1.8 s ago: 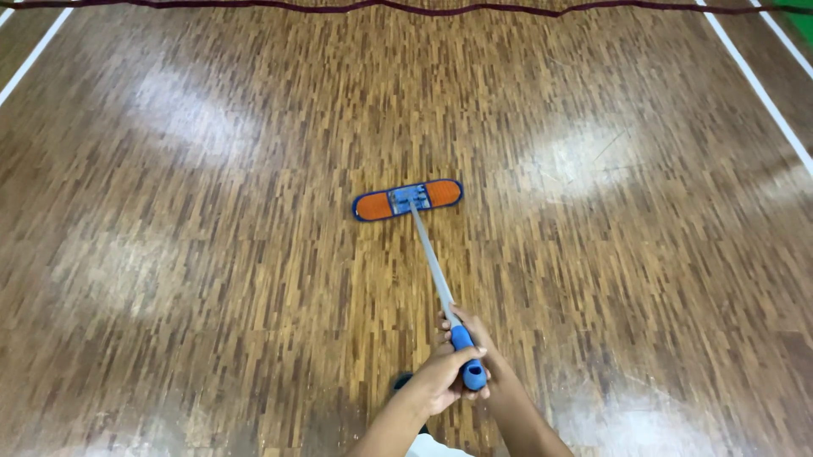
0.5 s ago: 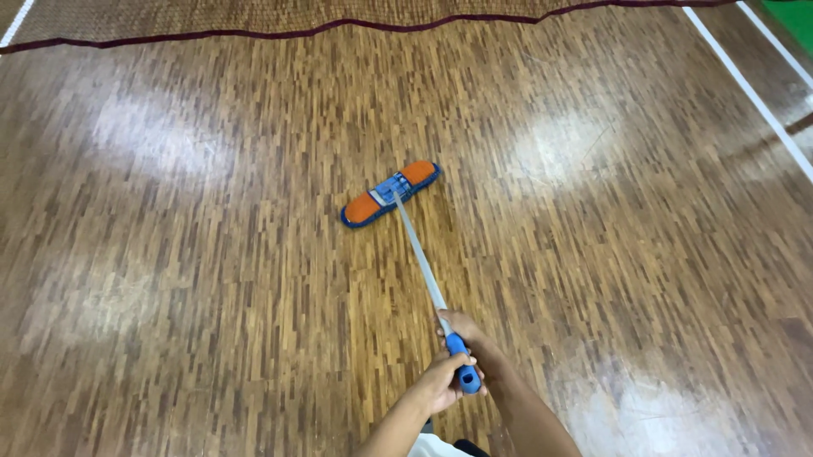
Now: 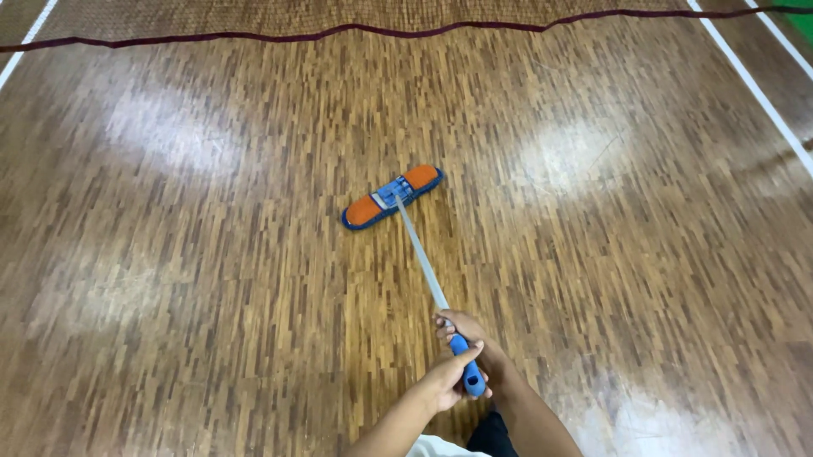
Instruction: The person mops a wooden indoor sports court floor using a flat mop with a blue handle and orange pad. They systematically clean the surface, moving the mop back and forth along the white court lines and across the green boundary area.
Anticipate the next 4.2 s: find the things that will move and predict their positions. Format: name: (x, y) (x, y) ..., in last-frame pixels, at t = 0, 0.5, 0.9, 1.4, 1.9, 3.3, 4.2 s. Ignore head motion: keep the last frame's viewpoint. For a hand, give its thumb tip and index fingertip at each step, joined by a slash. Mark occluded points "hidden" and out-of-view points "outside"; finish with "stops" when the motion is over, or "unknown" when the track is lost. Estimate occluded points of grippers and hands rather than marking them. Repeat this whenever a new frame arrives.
flat mop with orange pad and blue grip: (415, 241) (459, 224) (478, 205) (484, 170) (500, 135) (539, 86) (545, 74)
left hand: (484, 344)/(481, 360) (554, 330)/(553, 333) (572, 303)/(574, 308) (591, 249)/(592, 252) (611, 192)/(614, 194) (664, 77)/(661, 83) (623, 51)/(633, 56)
right hand: (438, 310)/(437, 321) (492, 293)/(495, 300) (511, 270)/(513, 276) (528, 229)/(533, 232) (541, 183)/(547, 190) (573, 118)/(578, 126) (567, 103)/(572, 100)

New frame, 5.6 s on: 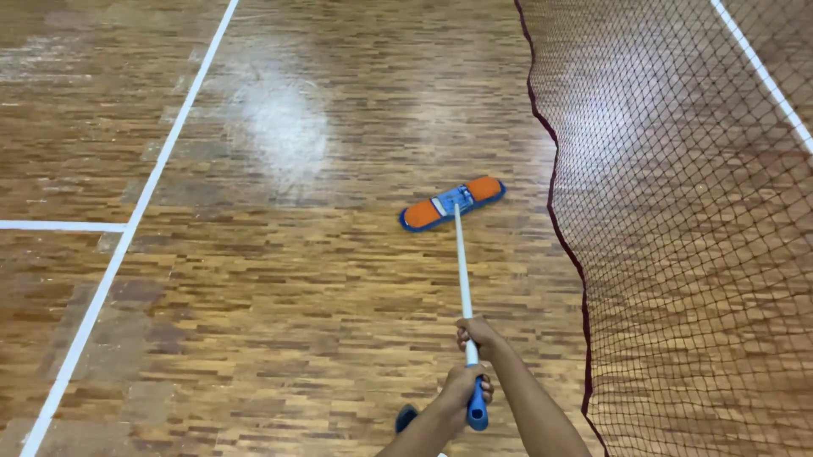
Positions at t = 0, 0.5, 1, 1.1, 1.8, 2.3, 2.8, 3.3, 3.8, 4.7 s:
flat mop with orange pad and blue grip: (461, 253) (475, 275) (484, 291) (481, 284) (469, 229) (476, 270) (483, 298) (473, 240) (468, 197) (463, 158)
left hand: (487, 370)/(483, 371) (517, 393)/(510, 399) (543, 401)/(537, 404) (540, 393)/(532, 392) (505, 318)/(500, 318) (519, 383)/(515, 385) (543, 420)/(536, 426) (531, 346)/(528, 350) (518, 289)/(517, 296) (513, 237)/(512, 243)
right hand: (455, 325)/(463, 328) (476, 343)/(480, 352) (490, 351)/(496, 352) (487, 348)/(491, 346) (469, 291)/(477, 292) (480, 332)/(479, 334) (493, 379)/(503, 382) (485, 317)/(490, 319) (478, 266)/(485, 266) (479, 225)/(484, 224)

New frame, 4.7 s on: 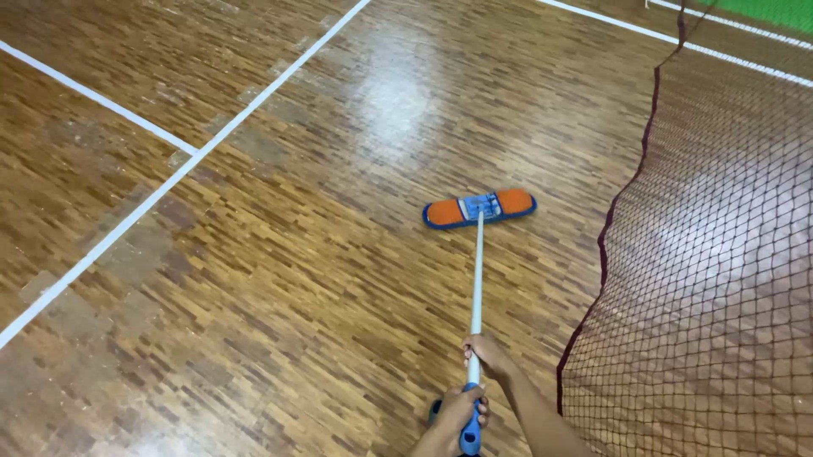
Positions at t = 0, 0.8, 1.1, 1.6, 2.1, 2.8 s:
flat mop with orange pad and blue grip: (479, 264) (429, 357) (433, 344) (444, 286) (452, 230) (434, 279)
left hand: (485, 384)/(480, 391) outside outside (465, 403)/(461, 412) (475, 340)/(474, 346) (456, 403)/(454, 410)
right hand: (461, 344)/(465, 348) (411, 442)/(414, 449) (418, 430)/(424, 440) (434, 364)/(439, 372) (446, 305)/(453, 308) (424, 359)/(431, 365)

